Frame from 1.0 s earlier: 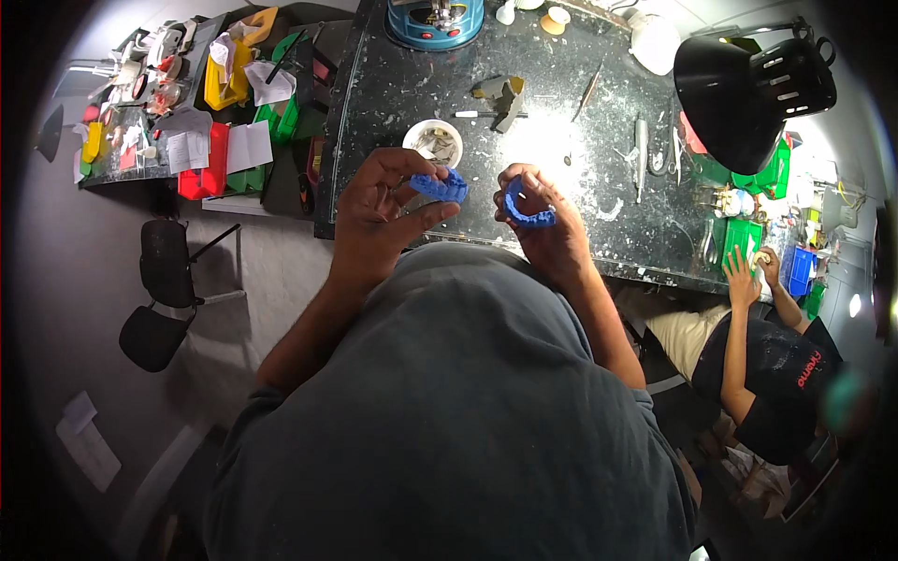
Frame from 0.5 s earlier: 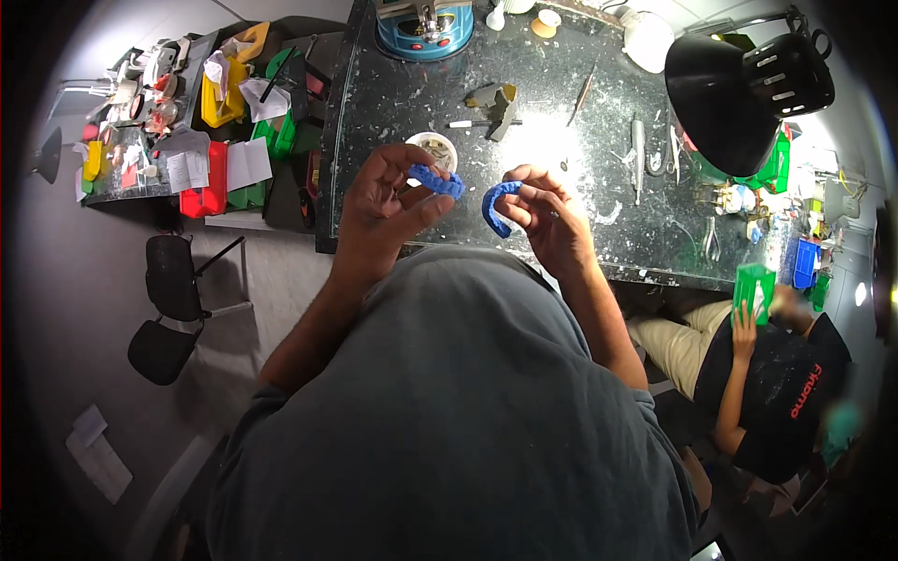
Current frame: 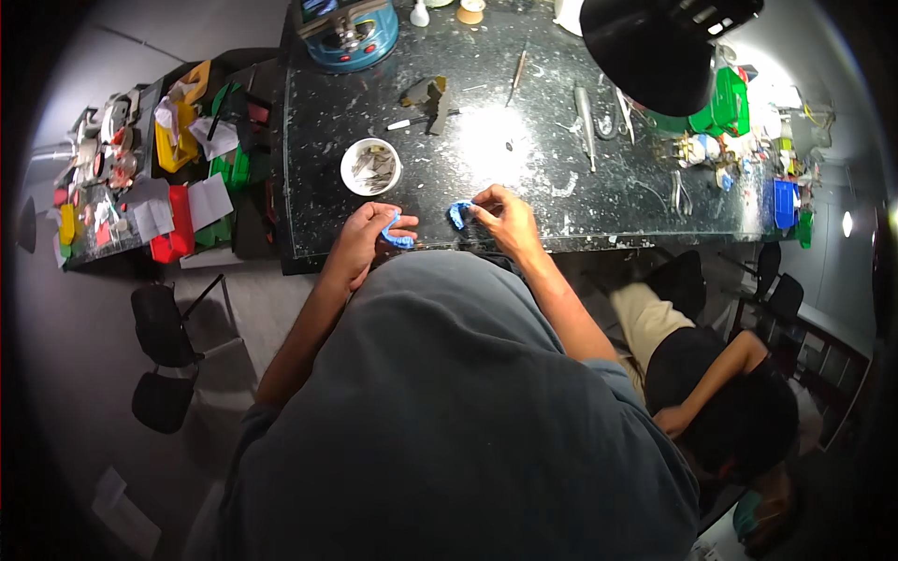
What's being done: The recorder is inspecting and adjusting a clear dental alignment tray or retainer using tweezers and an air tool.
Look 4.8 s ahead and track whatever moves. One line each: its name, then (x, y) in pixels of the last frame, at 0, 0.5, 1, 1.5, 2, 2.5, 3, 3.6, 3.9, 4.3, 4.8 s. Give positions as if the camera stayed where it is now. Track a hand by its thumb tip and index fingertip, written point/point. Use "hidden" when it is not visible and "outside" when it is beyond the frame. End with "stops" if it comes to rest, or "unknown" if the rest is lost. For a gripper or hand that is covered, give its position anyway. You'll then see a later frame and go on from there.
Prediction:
blue dental arch model: (394, 234) (405, 215) stops
small tan spool with white top: (470, 10) (470, 10) (459, 9) (468, 159) (446, 221) (448, 228) (438, 227) (435, 230) (439, 230) (418, 222) (408, 167)
small white scrap: hidden hidden hidden hidden hidden hidden hidden hidden hidden (456, 141) (472, 108)
left hand: (394, 212)/(403, 206) (411, 214)/(409, 191) (394, 306)/(391, 296) (460, 193)/(432, 138) (465, 217)/(435, 196) (453, 223)/(427, 204) (465, 239)/(421, 217) (438, 232)/(412, 217) (441, 237)/(413, 210) (425, 210)/(409, 205) (388, 142)/(395, 141)
right hand: (475, 207)/(479, 201) (483, 155)/(486, 147) (446, 13)/outside (449, 184)/(457, 140) (459, 231)/(453, 197) (446, 227)/(443, 220) (433, 205)/(424, 216) (434, 219)/(426, 222) (437, 222)/(435, 227) (455, 120)/(444, 130) (477, 61)/(458, 49)

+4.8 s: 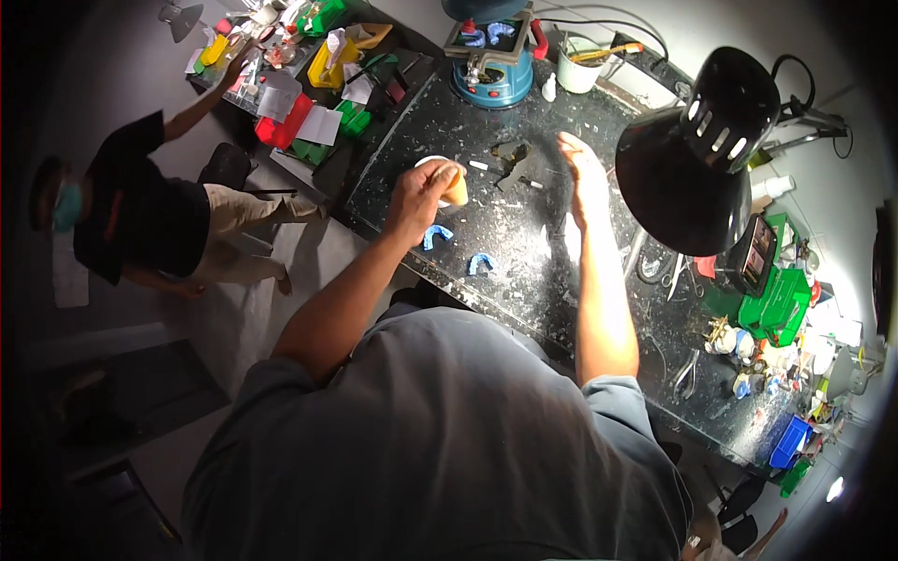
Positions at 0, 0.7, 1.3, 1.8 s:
small tan spool with white top: (453, 188) (516, 193) (510, 193) (508, 204)
small white scrap: (537, 181) (579, 151) stops
left hand: (455, 164)/(465, 170) (513, 172)/(525, 188) (519, 173)/(516, 183) (516, 216)/(515, 194)
right hand: (571, 150)/(565, 134) (522, 192)/(532, 178) (518, 194)/(523, 201) (536, 213)/(539, 199)

